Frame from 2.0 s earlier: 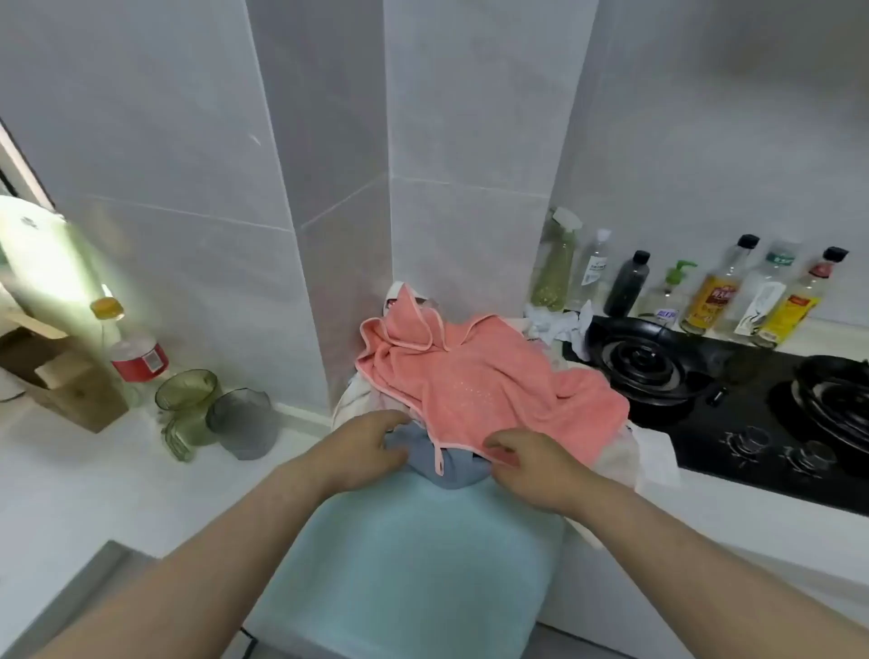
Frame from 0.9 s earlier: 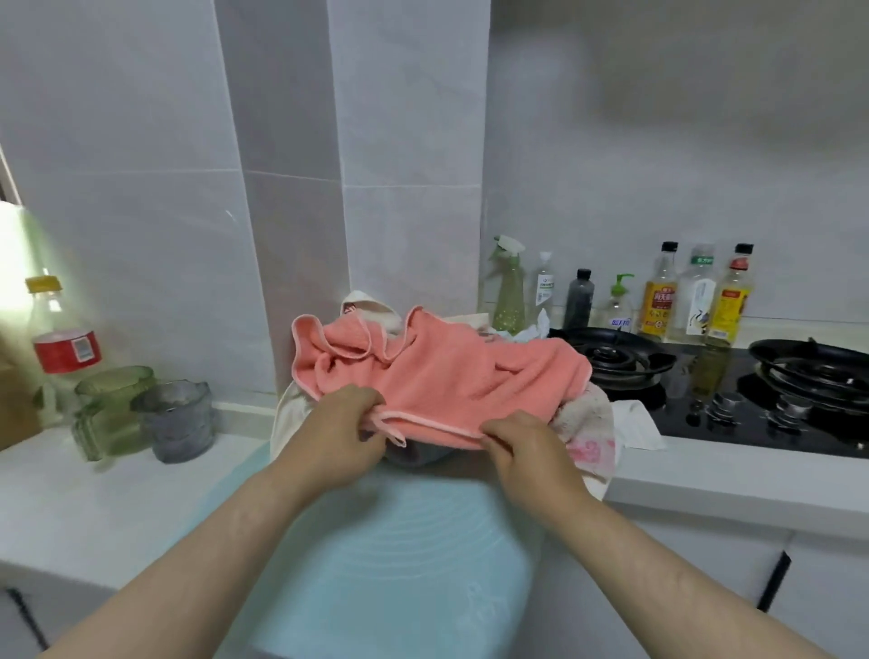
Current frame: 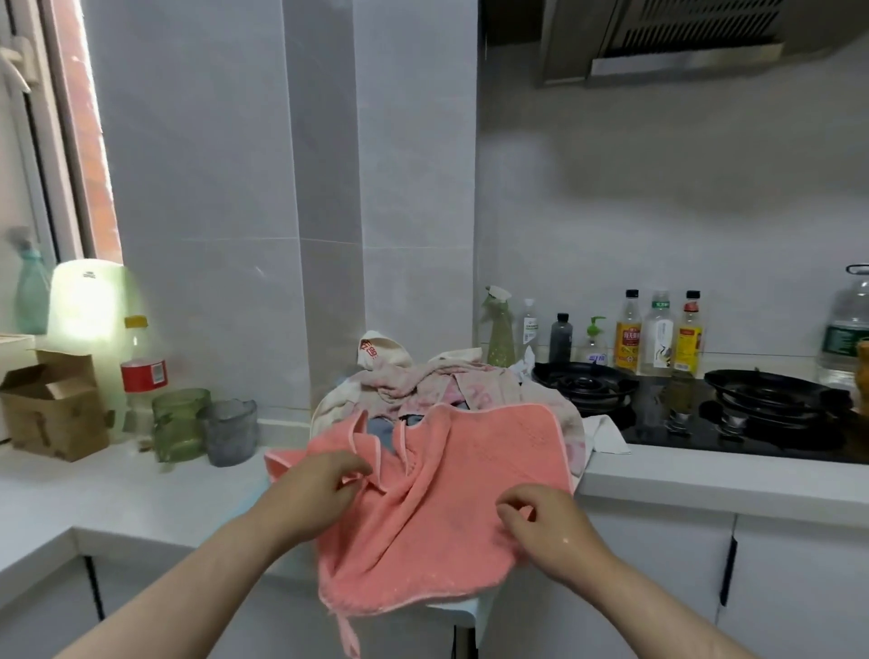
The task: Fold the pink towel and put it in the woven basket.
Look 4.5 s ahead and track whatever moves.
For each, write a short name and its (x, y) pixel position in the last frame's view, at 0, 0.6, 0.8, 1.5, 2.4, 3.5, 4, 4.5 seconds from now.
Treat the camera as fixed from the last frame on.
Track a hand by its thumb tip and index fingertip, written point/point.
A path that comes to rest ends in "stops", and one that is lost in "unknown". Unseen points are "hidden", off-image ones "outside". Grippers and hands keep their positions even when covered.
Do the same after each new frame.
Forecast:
coral pink towel: (434, 503) (435, 507) (431, 507) (416, 525) (398, 537) (397, 547) (417, 549) (424, 528)
left hand: (359, 478)/(379, 470) (338, 443)/(325, 449) (334, 436)/(349, 440) (327, 479)/(320, 485) (388, 491)/(400, 501) (387, 532)/(396, 523) (382, 555)/(396, 545) (366, 531)/(377, 531)
right hand: (500, 508)/(491, 516) (533, 432)/(542, 445) (493, 426)/(488, 423) (426, 439)/(424, 442) (408, 487)/(406, 506) (429, 505)/(405, 503) (480, 485)/(438, 457) (495, 416)/(496, 436)

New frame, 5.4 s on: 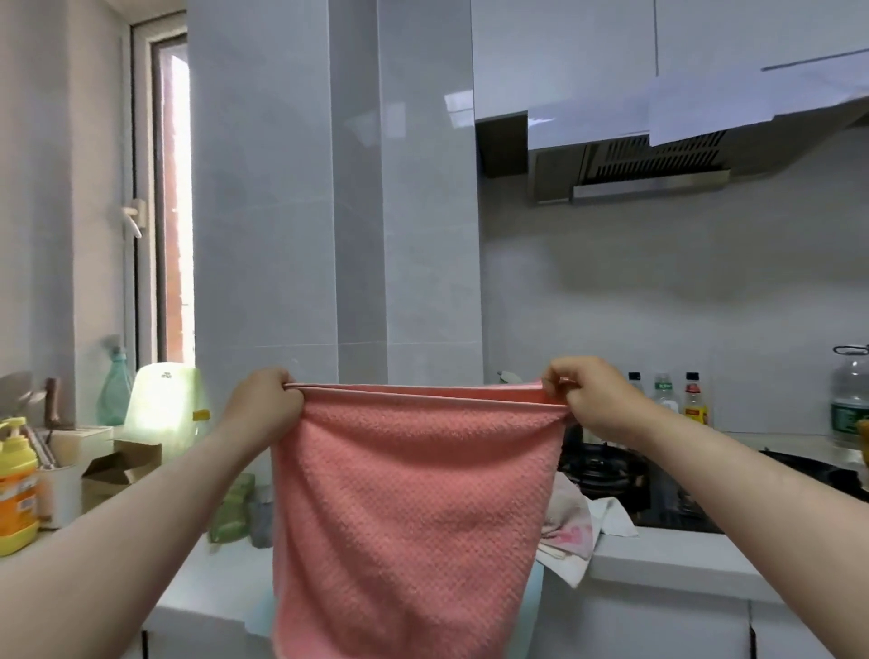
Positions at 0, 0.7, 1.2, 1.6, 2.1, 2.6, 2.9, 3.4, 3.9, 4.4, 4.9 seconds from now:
coral pink towel: (414, 516) (417, 476) (428, 473) (414, 507) (410, 565) (410, 581) (413, 581) (416, 578) (418, 580) (423, 578) (426, 574)
left hand: (286, 393)/(294, 403) (265, 362)/(287, 375) (282, 349)/(285, 350) (301, 395)/(302, 394) (302, 528)/(314, 509) (317, 563)/(322, 555) (318, 558)/(328, 550) (329, 585)/(330, 542) (328, 609)/(327, 545) (418, 588)/(400, 545) (416, 589)/(402, 550)
right hand: (577, 392)/(547, 398) (566, 344)/(567, 340) (570, 337)/(576, 331) (538, 385)/(536, 386) (510, 498)/(514, 501) (498, 568)/(492, 550) (496, 558)/(489, 543) (494, 572)/(500, 542) (514, 598)/(499, 545) (505, 581)/(499, 542) (504, 581)/(497, 527)

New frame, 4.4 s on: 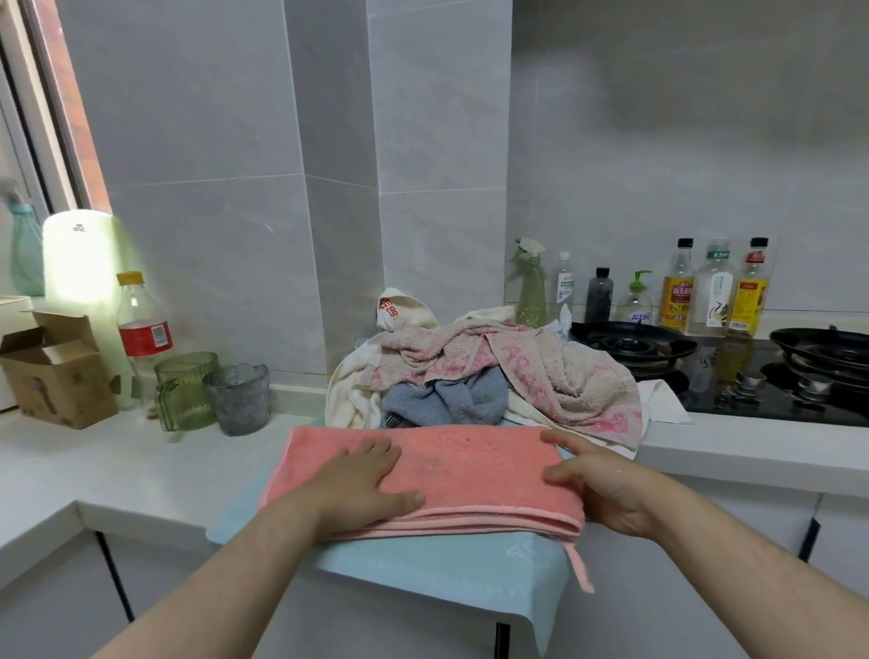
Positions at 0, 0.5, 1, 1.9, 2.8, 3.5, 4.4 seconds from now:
coral pink towel: (434, 476) (439, 472) (521, 479) (439, 503) (408, 475) stops
left hand: (430, 492)/(404, 436) (429, 496)/(406, 441) (539, 512)/(499, 445) (383, 423)/(404, 463) (352, 463)/(382, 431) (351, 480)/(369, 442) (378, 479)/(385, 436)
right hand: (540, 479)/(530, 434) (543, 482)/(531, 417) (632, 475)/(607, 416) (439, 448)/(436, 394) (464, 496)/(438, 445) (463, 520)/(427, 455) (445, 536)/(415, 465)

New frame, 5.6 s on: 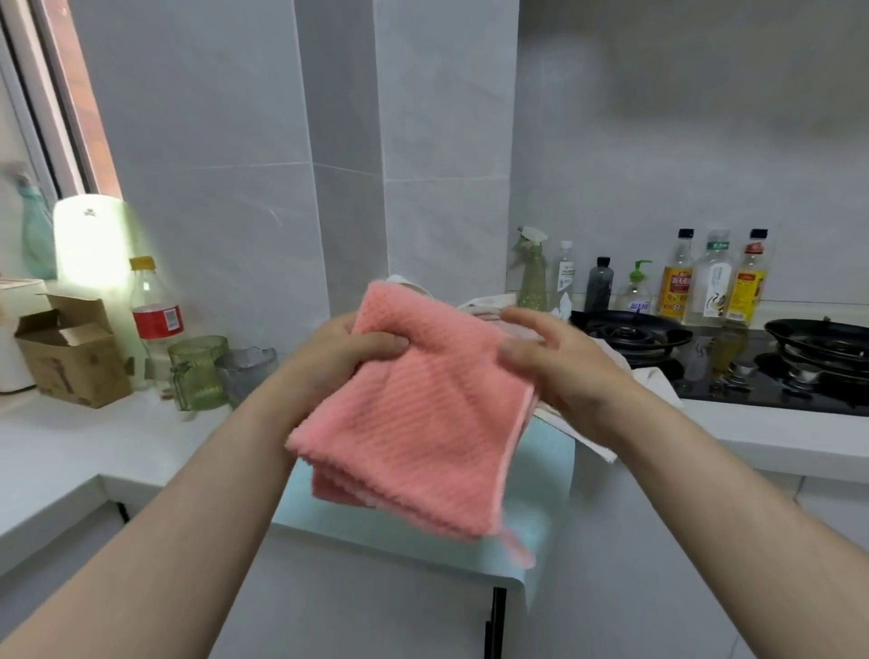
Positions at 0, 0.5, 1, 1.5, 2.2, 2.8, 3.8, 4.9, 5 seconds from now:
coral pink towel: (418, 410) (441, 461) (438, 461) (441, 461) (451, 481) (447, 484) (433, 453) stops
left hand: (408, 358)/(412, 343) (395, 457)/(396, 440) (379, 441)/(384, 430) (382, 480)/(403, 431) (395, 481)/(403, 453) (407, 476)/(407, 448) (401, 448)/(401, 433) (392, 455)/(391, 423) (390, 453)/(389, 422)
right hand: (489, 362)/(483, 324) (493, 460)/(491, 451) (482, 436)/(480, 441) (486, 423)/(475, 425) (507, 476)/(488, 446) (475, 474)/(477, 459) (470, 443)/(464, 436) (472, 459)/(463, 422) (474, 457)/(465, 418)

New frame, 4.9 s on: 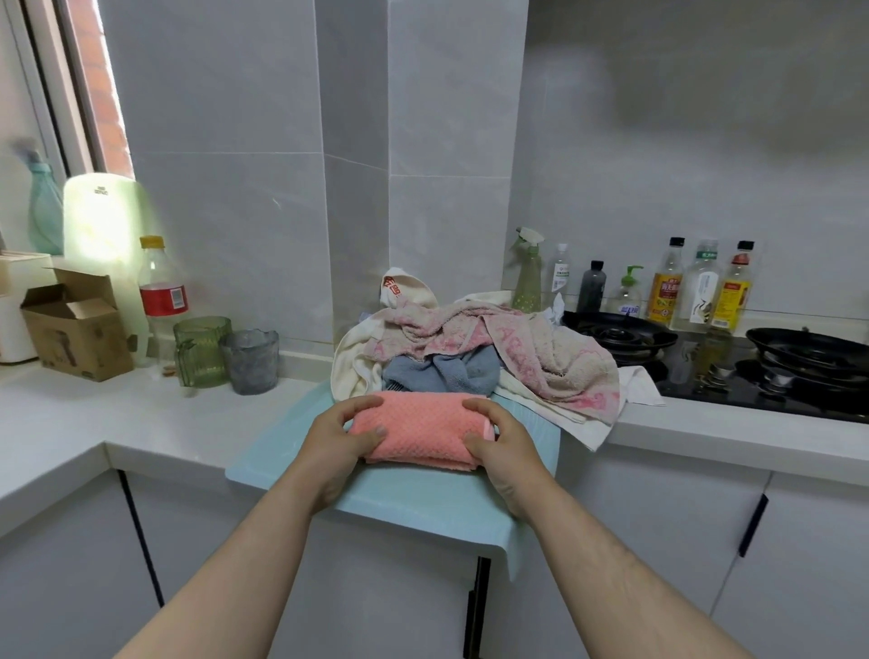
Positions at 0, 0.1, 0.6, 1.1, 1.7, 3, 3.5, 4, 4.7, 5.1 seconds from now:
coral pink towel: (421, 429) (423, 427) (421, 426) (421, 414) (518, 297) outside outside outside outside outside
left hand: (388, 433)/(388, 402) (386, 431)/(386, 402) (383, 428)/(382, 403) (383, 429)/(389, 396) (474, 307)/(472, 281) outside outside outside outside outside
right hand: (464, 439)/(457, 404) (465, 437)/(459, 400) (463, 433)/(455, 399) (463, 425)/(453, 390) (571, 319)/(566, 280) outside outside outside outside outside

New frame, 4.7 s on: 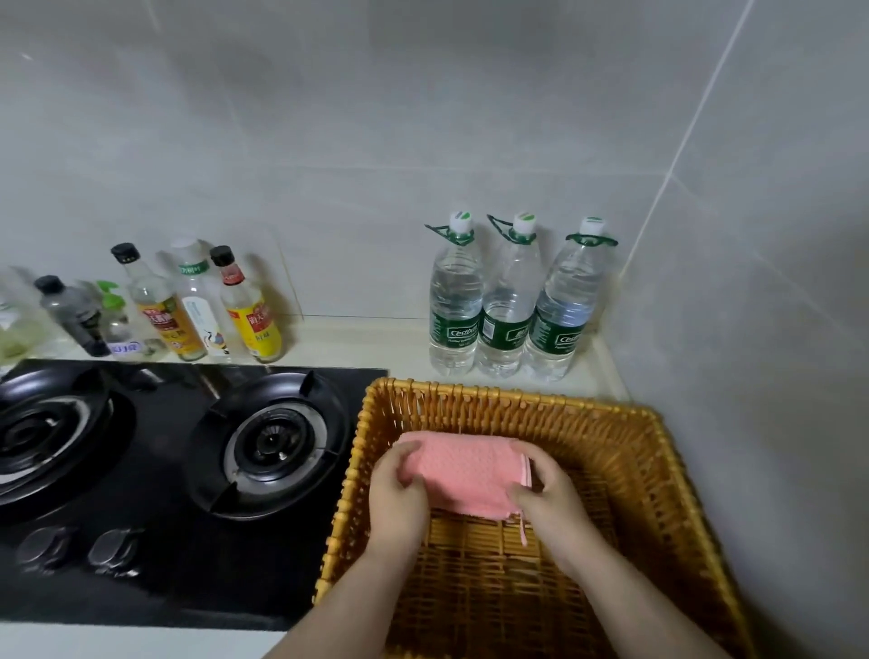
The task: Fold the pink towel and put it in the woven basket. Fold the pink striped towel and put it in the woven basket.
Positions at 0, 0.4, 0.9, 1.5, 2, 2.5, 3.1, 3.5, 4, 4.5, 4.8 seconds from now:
coral pink towel: (462, 473) (449, 472) (454, 464) (455, 463) (456, 462) (441, 465) (441, 465) (441, 465) hidden hidden hidden
left hand: (413, 486)/(423, 440) (407, 470)/(410, 435) (459, 465)/(403, 431) (457, 468)/(407, 428) (460, 467)/(409, 425) (417, 475)/(411, 424) outside unknown
right hand: (508, 488)/(507, 441) (480, 492)/(483, 450) (480, 488)/(485, 448) (478, 482)/(486, 440) (477, 492)/(484, 440) (477, 453)/(474, 410) outside unknown

